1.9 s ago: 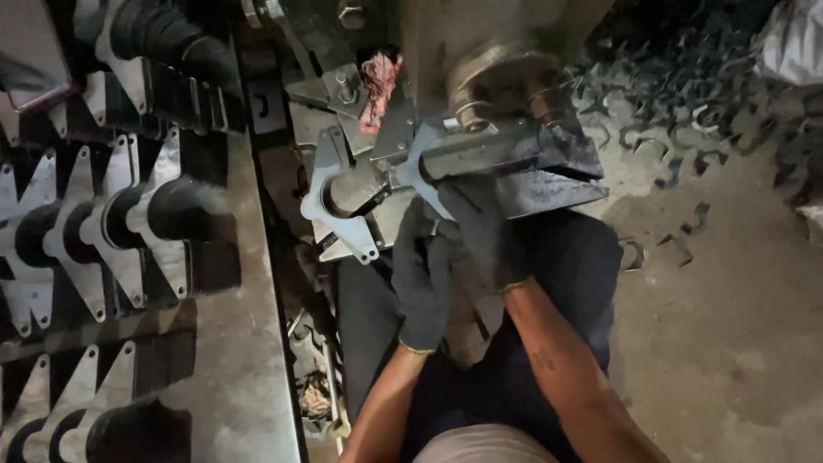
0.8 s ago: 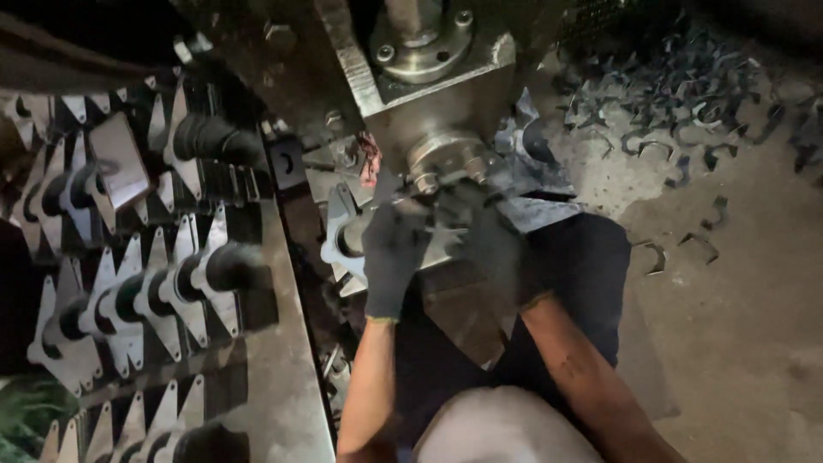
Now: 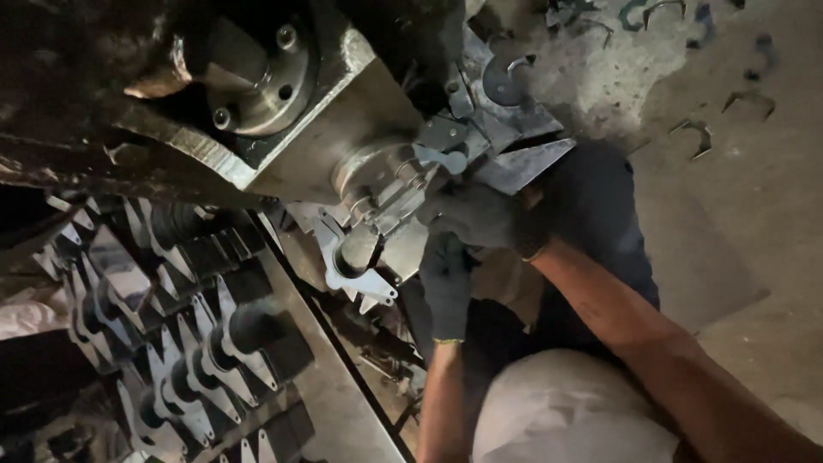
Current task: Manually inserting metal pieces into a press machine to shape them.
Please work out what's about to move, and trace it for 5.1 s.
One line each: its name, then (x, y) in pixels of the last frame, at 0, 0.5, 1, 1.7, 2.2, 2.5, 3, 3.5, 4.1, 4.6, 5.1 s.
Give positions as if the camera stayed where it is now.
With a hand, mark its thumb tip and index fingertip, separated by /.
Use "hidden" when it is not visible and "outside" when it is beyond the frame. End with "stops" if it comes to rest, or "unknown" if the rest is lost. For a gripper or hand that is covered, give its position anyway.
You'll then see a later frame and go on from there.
flat metal bracket plate with curved notch: (445, 161) (450, 158) (457, 154) (442, 183) (447, 183) (445, 179) hidden hidden hidden hidden hidden
flat metal bracket plate with curved notch: (337, 275) (337, 275) (337, 275) (337, 275) (337, 275) (337, 275) (345, 271) (420, 248) (403, 213) (401, 216) (397, 229)
left hand: (453, 241)/(457, 236) (465, 235)/(453, 218) (451, 168)/(435, 150) (417, 209)/(408, 205) (421, 209)/(412, 202) (418, 208)/(414, 201) (348, 270)/(328, 283) (399, 259)/(404, 266) (422, 259)/(409, 247) (416, 273)/(384, 249) (399, 234)/(402, 231)
right hand: (434, 227)/(427, 206) (444, 202)/(443, 153) (480, 196)/(484, 164) (465, 180)/(462, 160) (468, 181)/(464, 161) (466, 174)/(466, 160) (459, 198)/(455, 175) (479, 240)/(475, 241) (437, 225)/(434, 228) (451, 236)/(433, 228) (438, 239)/(441, 220)

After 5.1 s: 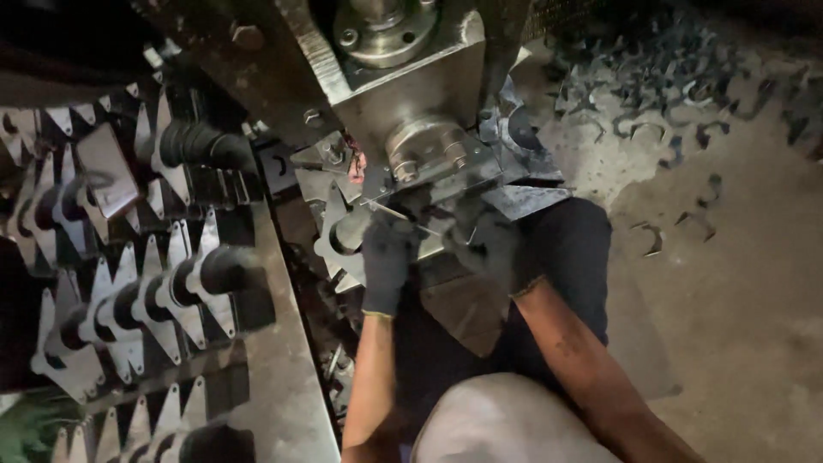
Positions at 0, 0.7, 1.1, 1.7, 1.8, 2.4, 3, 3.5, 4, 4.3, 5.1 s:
flat metal bracket plate with curved notch: (409, 220) (471, 174) (472, 178) (475, 186) (453, 190) (467, 191) (454, 209) (540, 171) hidden hidden hidden
flat metal bracket plate with curved notch: (325, 244) (325, 244) (325, 244) (325, 244) (325, 244) (325, 244) (325, 244) (351, 242) (418, 234) (417, 223) (443, 217)
left hand: (410, 224)/(413, 223) (449, 247)/(451, 242) (460, 247)/(458, 234) (477, 206)/(460, 188) (457, 215)/(438, 192) (434, 220)/(428, 222) (419, 231)/(410, 224) (332, 249)/(325, 255) (417, 238)/(426, 245) (429, 245)/(436, 251) (433, 232)/(417, 206)
right hand: (449, 236)/(456, 220) (442, 228)/(436, 215) (452, 208)/(456, 173) (483, 213)/(494, 187) (479, 215)/(488, 191) (491, 207)/(487, 185) (474, 207)/(483, 194) (556, 178)/(549, 175) (465, 275)/(451, 252) (455, 235)/(450, 233) (473, 222)/(458, 225)

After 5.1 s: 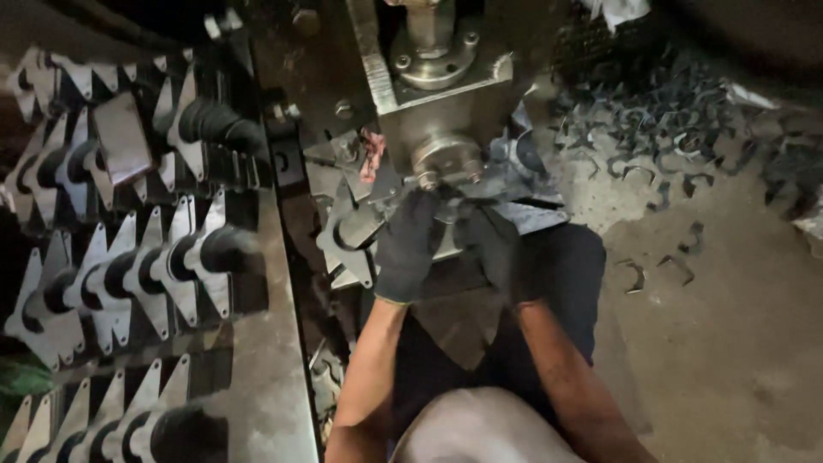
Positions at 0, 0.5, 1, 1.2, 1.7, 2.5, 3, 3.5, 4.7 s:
flat metal bracket plate with curved notch: (450, 202) (481, 183) (482, 176) (481, 168) (495, 160) (478, 192) (477, 188) hidden hidden
flat metal bracket plate with curved notch: (329, 238) (329, 238) (329, 238) (329, 238) (329, 238) (329, 238) (329, 238) (360, 216) (413, 212)
left hand: (438, 217)/(426, 188) (426, 227)/(432, 215) (433, 235)/(435, 220) (437, 232)/(439, 220) (475, 194)/(490, 167) (444, 208)/(435, 204) (444, 208)/(433, 206) (362, 217)/(339, 226) (415, 236)/(421, 236)
right hand: (479, 211)/(462, 213) (449, 220)/(446, 212) (445, 224)/(445, 211) (444, 218)/(446, 200) (504, 187)/(514, 164) (502, 196)/(508, 184) (500, 195)/(505, 181) (480, 205)/(490, 188) (447, 232)/(444, 225)

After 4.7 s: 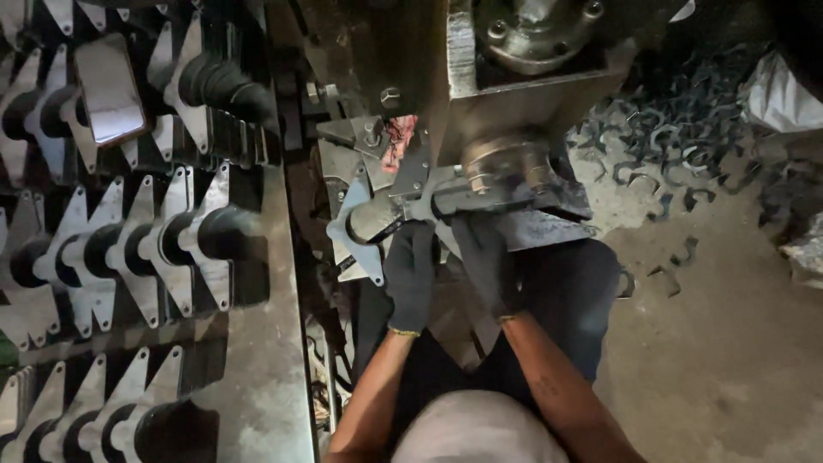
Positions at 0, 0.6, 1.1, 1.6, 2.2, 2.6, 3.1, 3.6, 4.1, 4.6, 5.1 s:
flat metal bracket plate with curved notch: (423, 206) (472, 199) (476, 190) (503, 172) (520, 172) (542, 164) (487, 188) (497, 190) (504, 186) (492, 194) (532, 193)
flat metal bracket plate with curved notch: (339, 229) (339, 229) (339, 229) (339, 229) (339, 229) (339, 229) (339, 229) (339, 229) (339, 229) (339, 229) (354, 202)
left hand: (425, 231)/(430, 231) (450, 233)/(435, 202) (433, 223)/(435, 206) (438, 237)/(437, 229) (455, 239)/(454, 214) (500, 181)/(489, 162) (466, 215)/(458, 196) (452, 211)/(441, 203) (454, 208)/(449, 202) (444, 211)/(438, 205) (355, 215)/(337, 227)
right hand: (457, 229)/(454, 220) (489, 216)/(475, 206) (456, 232)/(451, 229) (451, 225)/(447, 215) (486, 196)/(509, 159) (506, 201)/(523, 175) (497, 226)/(505, 202) (503, 206)/(507, 190) (505, 204)/(507, 196) (496, 198)/(509, 184) (542, 182)/(536, 182)

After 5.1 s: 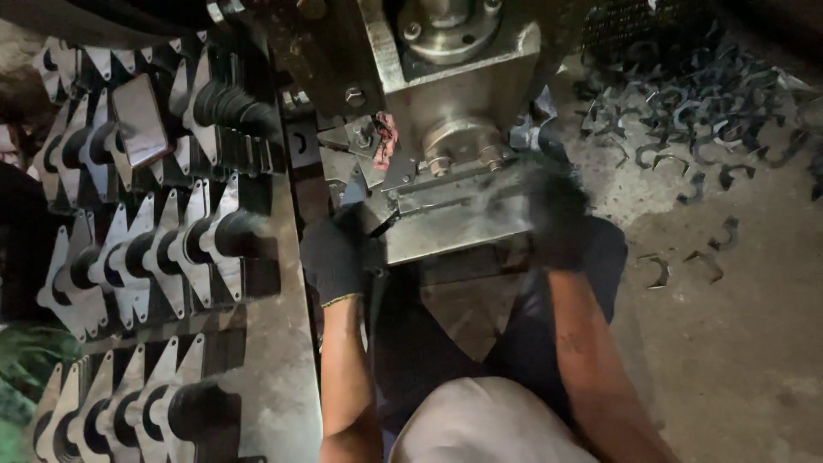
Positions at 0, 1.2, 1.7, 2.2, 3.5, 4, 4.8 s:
flat metal bracket plate with curved notch: (352, 206) (402, 202) (440, 193) (450, 175) (486, 155) (454, 172) (458, 187)
left hand: (353, 218)/(337, 230) (416, 233)/(418, 227) (434, 211)/(429, 180) (412, 210)/(433, 196) (463, 181)/(483, 160) (431, 214)/(420, 200) (426, 207)/(420, 204)
right hand: (537, 182)/(532, 182) (443, 226)/(440, 212) (484, 200)/(462, 198) (431, 227)/(430, 223) (480, 202)/(489, 178) (481, 200)/(482, 179) (482, 200)/(482, 190)

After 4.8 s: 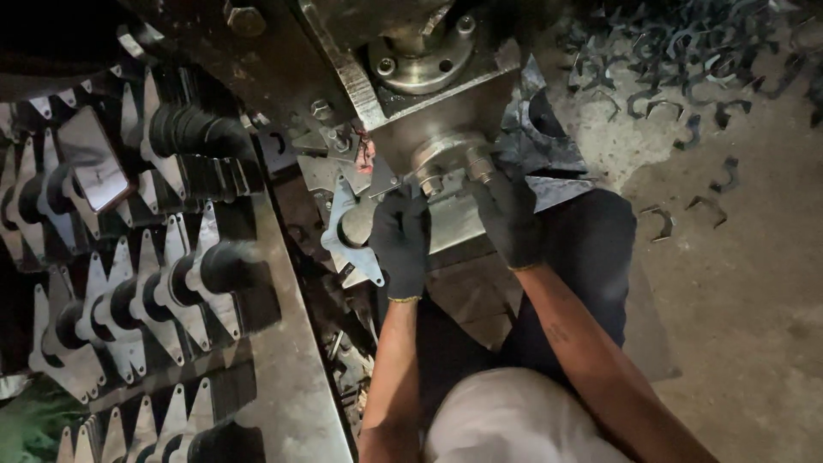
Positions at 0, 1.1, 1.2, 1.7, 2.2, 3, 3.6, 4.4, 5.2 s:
flat metal bracket plate with curved notch: (333, 238) (387, 237) (392, 236) (405, 205) (393, 216) (392, 205) (469, 166) hidden (432, 186)
left hand: (416, 207)/(410, 205) (379, 235)/(378, 237) (394, 225)/(399, 228) (405, 236)/(404, 228) (412, 250)/(397, 234) (404, 225)/(404, 197) (429, 227)/(426, 217) (434, 228)/(430, 216) (423, 223)/(406, 204)
right hand: (474, 190)/(472, 180) (447, 254)/(441, 242) (436, 258)/(429, 243) (441, 221)/(438, 224) (434, 220)/(430, 215) (447, 242)/(442, 230) (452, 220)/(439, 207) (438, 202)/(446, 163) (461, 210)/(466, 190)

